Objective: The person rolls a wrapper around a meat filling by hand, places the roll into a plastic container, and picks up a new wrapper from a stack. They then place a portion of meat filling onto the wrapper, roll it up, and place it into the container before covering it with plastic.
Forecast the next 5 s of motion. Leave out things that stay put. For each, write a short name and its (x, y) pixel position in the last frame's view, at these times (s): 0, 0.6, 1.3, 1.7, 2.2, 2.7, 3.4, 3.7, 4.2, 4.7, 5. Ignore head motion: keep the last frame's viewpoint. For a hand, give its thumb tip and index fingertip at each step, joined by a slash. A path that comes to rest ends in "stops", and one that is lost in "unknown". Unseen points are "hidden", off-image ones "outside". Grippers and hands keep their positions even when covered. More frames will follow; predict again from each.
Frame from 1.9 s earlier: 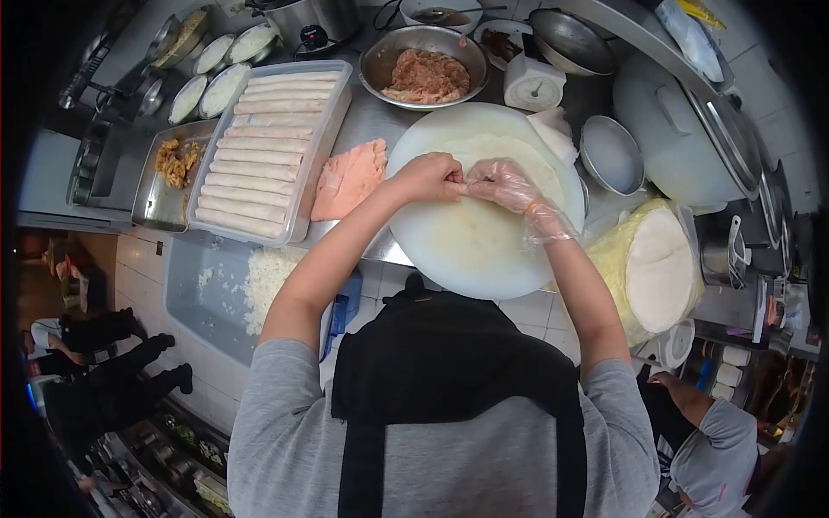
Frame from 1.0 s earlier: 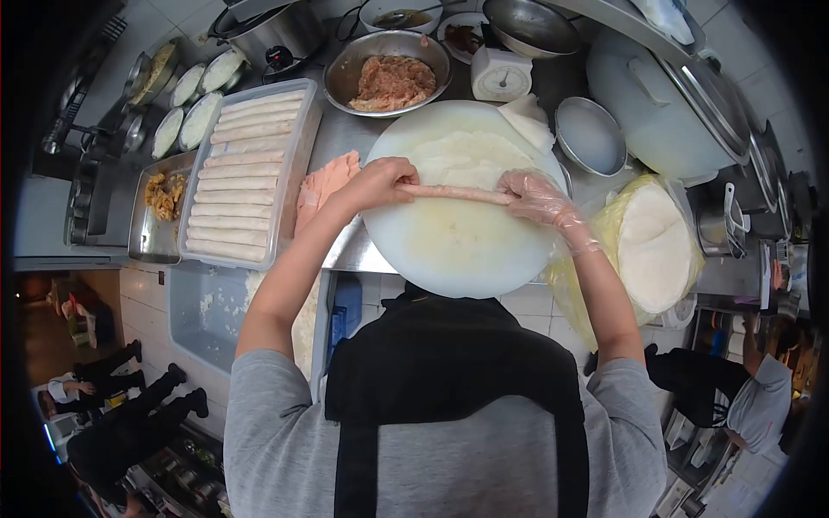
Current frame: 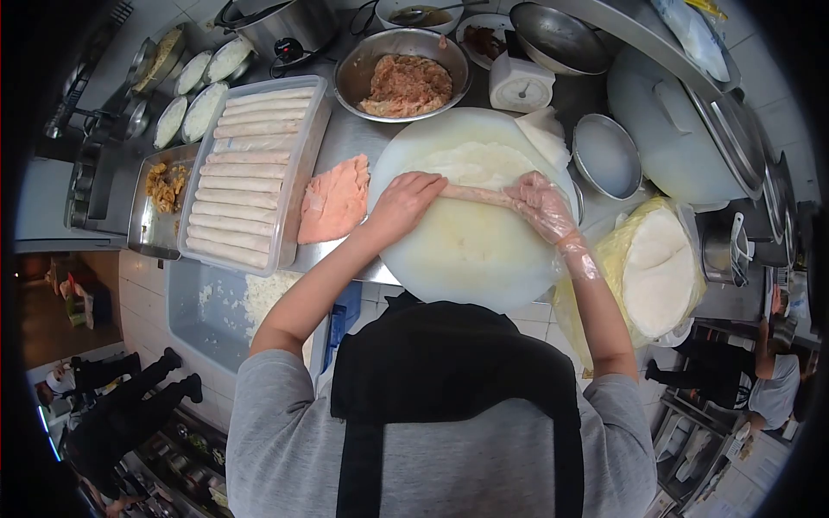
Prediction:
meat-filled spring roll: (474, 194) (473, 182) (475, 182) (461, 218) (466, 220) (470, 222) (475, 224) (467, 223) (471, 223) (456, 222) (459, 221)
left hand: (428, 202)/(443, 180) (449, 188)/(466, 168) (458, 190)/(476, 176) (478, 264)/(489, 222) unknown
right hand: (514, 205)/(507, 191) (508, 193)/(506, 185) (509, 193)/(505, 179) (505, 230)/(500, 217) (597, 168)/(607, 161) (497, 202)/(510, 186) (507, 207)/(525, 189) (457, 189)/(476, 168) (599, 170)/(616, 163) (461, 185)/(484, 172) (470, 201)/(487, 182)

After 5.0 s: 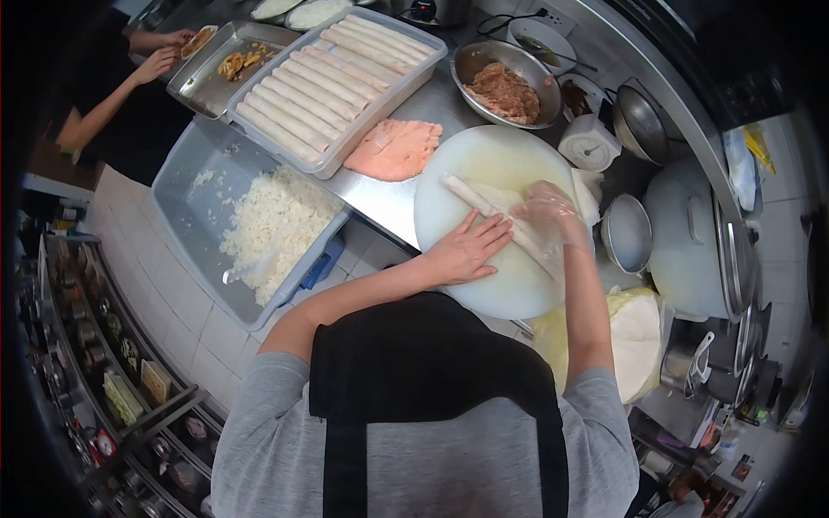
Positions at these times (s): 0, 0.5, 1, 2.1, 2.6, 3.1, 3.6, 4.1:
meat-filled spring roll: (500, 219) (502, 225) (505, 225) (524, 202) (529, 197) (507, 225) (526, 206) (599, 213)
left hand: (493, 271)/(511, 233) (494, 271)/(511, 233) (486, 261)/(508, 229) (514, 222)/(531, 212) (519, 200)/(538, 198) (498, 242)/(526, 228) (541, 236)/(558, 199) (604, 233)/(606, 214)
right hand: (512, 210)/(530, 204) (514, 204)/(530, 192) (547, 203)/(559, 201) (540, 226)/(544, 221) (545, 214)/(548, 209) (530, 244)/(530, 237) (591, 273)/(593, 264) (608, 290)/(615, 279)

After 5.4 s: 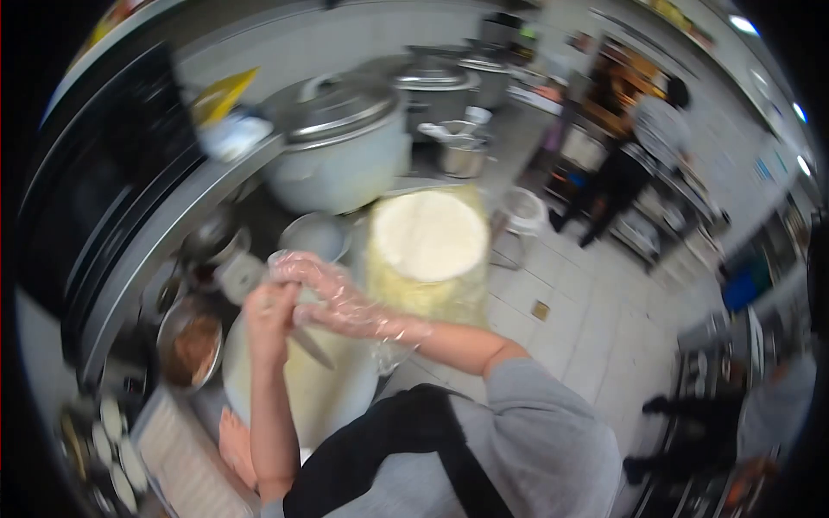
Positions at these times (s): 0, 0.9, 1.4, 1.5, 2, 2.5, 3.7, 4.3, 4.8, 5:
meat-filled spring roll: (295, 332) (264, 326) (264, 353) (270, 359) (270, 358) (238, 368) (235, 371) (239, 360) (249, 367) (254, 359)
left hand: (290, 286)/(289, 298) (288, 299)/(278, 305) (285, 322)/(282, 313) (287, 324)/(286, 316) (293, 322)/(292, 318) (184, 334)/(195, 307) (248, 343)/(245, 344) (254, 339)/(253, 340) (256, 333)/(250, 335) (236, 333)/(216, 313)
right hand: (291, 317)/(283, 280) (306, 308)/(290, 287) (269, 352)/(251, 332) (264, 350)/(249, 328) (272, 355)/(261, 329) (283, 331)/(257, 334) (264, 377)/(236, 369) (238, 364)/(224, 345) (242, 355)/(227, 327) (266, 375)/(266, 368)

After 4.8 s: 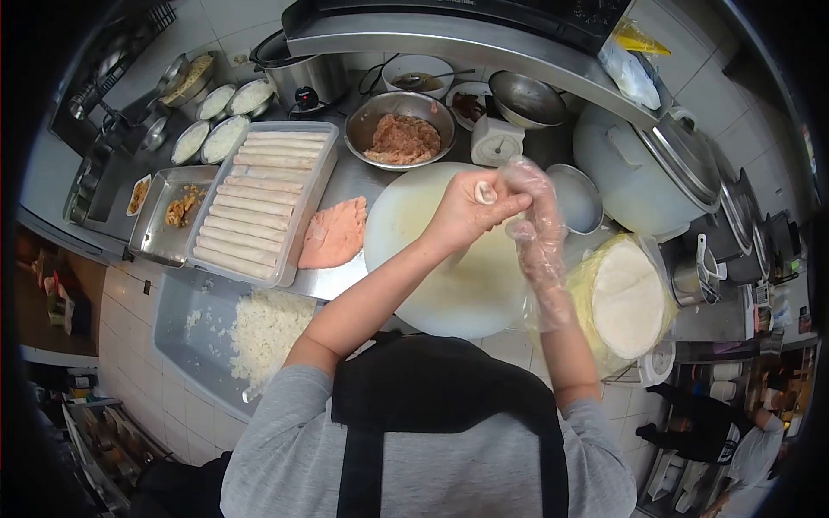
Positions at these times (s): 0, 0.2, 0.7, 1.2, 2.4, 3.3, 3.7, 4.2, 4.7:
meat-filled spring roll: (473, 220) (485, 222) (474, 214) (465, 239) (475, 246) (451, 226) (414, 265) (292, 174) (274, 164)
left hand: (517, 213)/(507, 206) (525, 199)/(521, 162) (513, 212)/(493, 217) (518, 227)/(518, 224) (524, 236)/(524, 232) (373, 143)/(392, 135) (326, 219)/(391, 227) (262, 197)/(267, 179) (245, 163)/(250, 164)
right hand: (506, 216)/(515, 182) (468, 239)/(464, 232) (506, 250)/(510, 212) (484, 230)/(492, 202) (509, 252)/(499, 212) (466, 259)/(442, 237) (434, 283)/(416, 288) (310, 181)/(307, 165) (281, 171)/(286, 166)

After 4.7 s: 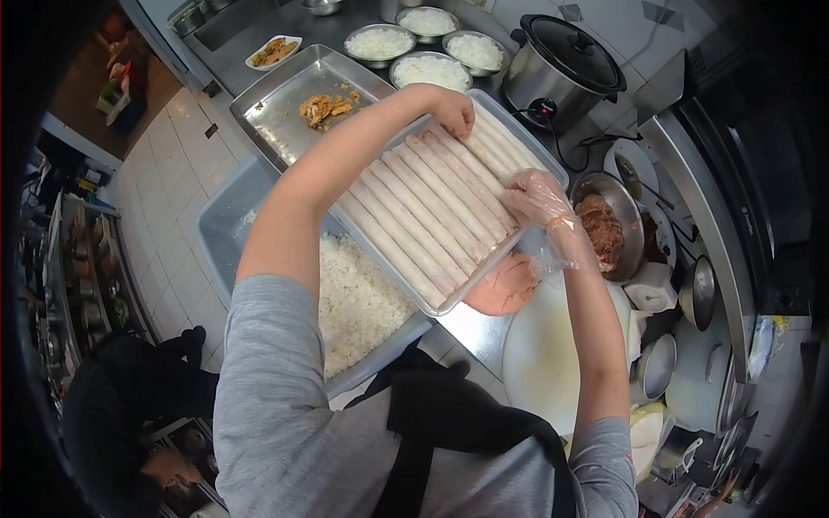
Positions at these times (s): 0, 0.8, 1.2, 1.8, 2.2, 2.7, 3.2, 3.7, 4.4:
thin round wrapper: (635, 458) (635, 458) (635, 458) (635, 458) (637, 463) (641, 493) (620, 437) (580, 375) (583, 397)
left hand: (460, 137)/(461, 139) (548, 291)/(556, 272) (603, 417)/(609, 407) (628, 439)/(629, 431) (631, 445)/(636, 437) (618, 456)/(628, 451) (637, 401)/(643, 420) (567, 337)/(566, 331) (602, 394)/(631, 386)
right hand: (510, 196)/(513, 190) (598, 299)/(596, 291) (611, 464)/(623, 459) (614, 455)/(630, 453) (628, 459)/(625, 456) (657, 515)/(659, 508) (605, 469)/(609, 459) (601, 404)/(611, 394) (610, 412)/(616, 404)

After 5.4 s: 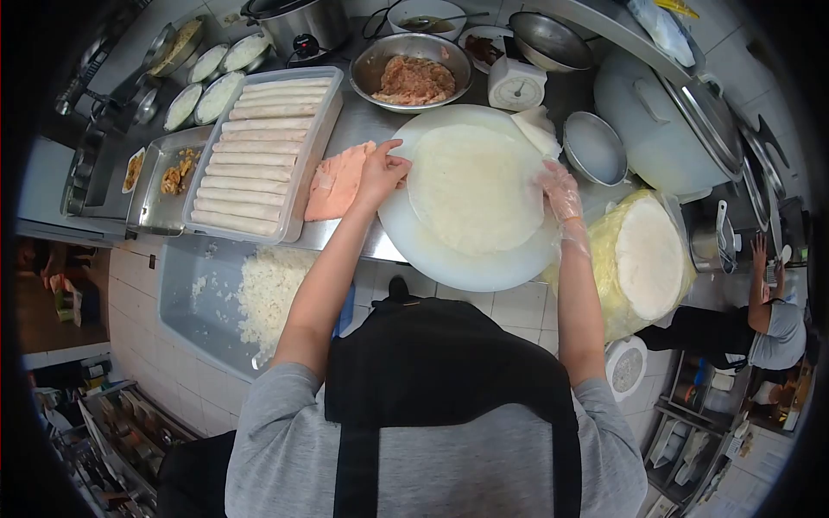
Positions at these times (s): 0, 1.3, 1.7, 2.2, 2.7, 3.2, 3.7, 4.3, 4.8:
left hand: (411, 168)/(399, 143) (407, 175)/(411, 158) (408, 174)/(411, 157) (405, 170)/(407, 152) (400, 169)/(401, 151) (399, 178)/(399, 166) (396, 160)/(396, 152) (403, 159)/(399, 148) (418, 182)/(418, 167)
right hand: (534, 179)/(542, 162) (538, 185)/(534, 179) (524, 189)/(534, 181) (529, 179)/(537, 175) (524, 178)/(535, 176) (541, 184)/(543, 180) (542, 186)/(545, 174) (505, 199)/(513, 181) (508, 203)/(518, 189)

